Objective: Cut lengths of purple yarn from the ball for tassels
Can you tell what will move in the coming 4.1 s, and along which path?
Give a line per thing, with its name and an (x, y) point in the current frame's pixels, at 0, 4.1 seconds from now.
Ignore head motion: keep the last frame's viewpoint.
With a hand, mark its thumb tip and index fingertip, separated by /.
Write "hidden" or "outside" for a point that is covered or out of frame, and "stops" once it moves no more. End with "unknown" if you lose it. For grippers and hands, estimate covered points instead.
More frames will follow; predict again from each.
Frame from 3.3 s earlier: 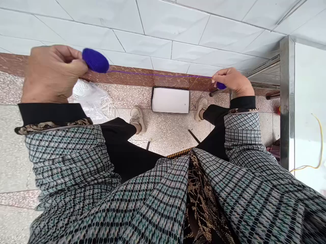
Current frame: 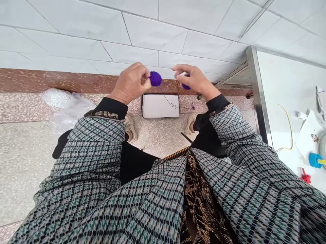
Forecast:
larger purple yarn ball: (155, 79) (185, 66)
smaller purple yarn ball: (186, 83) (193, 81)
left hand: (147, 82)/(144, 77) (126, 96)/(121, 104)
right hand: (174, 78)/(171, 74) (184, 53)/(180, 68)

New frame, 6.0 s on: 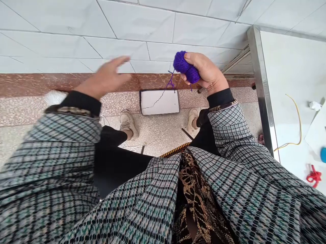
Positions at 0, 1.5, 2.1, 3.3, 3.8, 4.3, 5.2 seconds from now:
larger purple yarn ball: (181, 62) (194, 48) (163, 79) (205, 55) (198, 63) (178, 68) (178, 69)
smaller purple yarn ball: (192, 75) (200, 66) (174, 90) (214, 67) (207, 75) (191, 79) (187, 79)
left hand: (134, 80)/(132, 67) (98, 69)/(101, 55) (162, 83)/(163, 83) unknown
right hand: (174, 50)/(179, 64) (197, 35)/(190, 47) (155, 58)/(158, 83) (197, 50)/(201, 56) (194, 62)/(199, 57) (176, 64)/(175, 63) (169, 58)/(176, 68)

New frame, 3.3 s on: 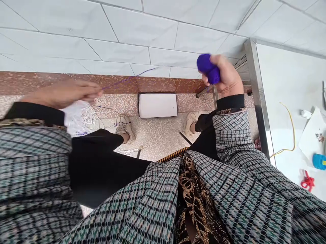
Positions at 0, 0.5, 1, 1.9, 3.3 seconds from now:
larger purple yarn ball: (205, 63) (198, 70) (179, 74) (178, 74) (168, 78)
smaller purple yarn ball: (213, 75) (206, 81) (190, 85) (187, 84) (177, 89)
right hand: (198, 57)/(200, 63) (193, 69)/(199, 64) (177, 70)/(176, 69) (170, 64)/(176, 73) (157, 65)/(162, 78)

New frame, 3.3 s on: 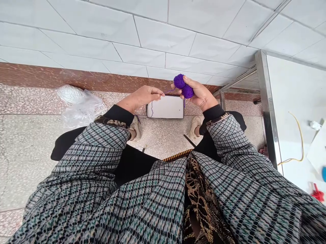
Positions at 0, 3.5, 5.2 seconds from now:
larger purple yarn ball: (180, 81) (192, 81) (182, 89)
smaller purple yarn ball: (187, 91) (198, 92) (190, 100)
left hand: (161, 98)/(163, 97) (155, 85)/(153, 85) (116, 81)/(93, 54)
right hand: (172, 69)/(175, 81) (187, 70)/(190, 80) (177, 76)/(178, 90)

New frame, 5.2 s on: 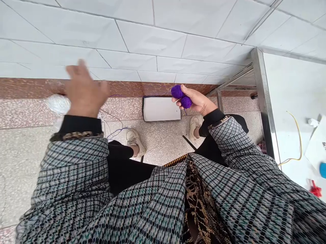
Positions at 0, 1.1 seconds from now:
larger purple yarn ball: (177, 91) (146, 113)
left hand: (107, 87)/(79, 60) (150, 117)/(146, 109)
right hand: (171, 79)/(173, 93) (166, 135)/(167, 131)

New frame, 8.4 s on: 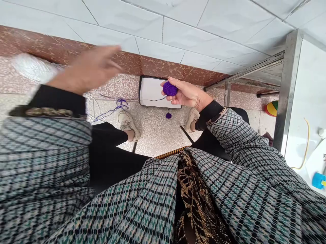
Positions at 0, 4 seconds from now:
left hand: (137, 83)/(138, 57) (129, 86)/(138, 66)
right hand: (157, 71)/(160, 86) (170, 72)/(161, 71)

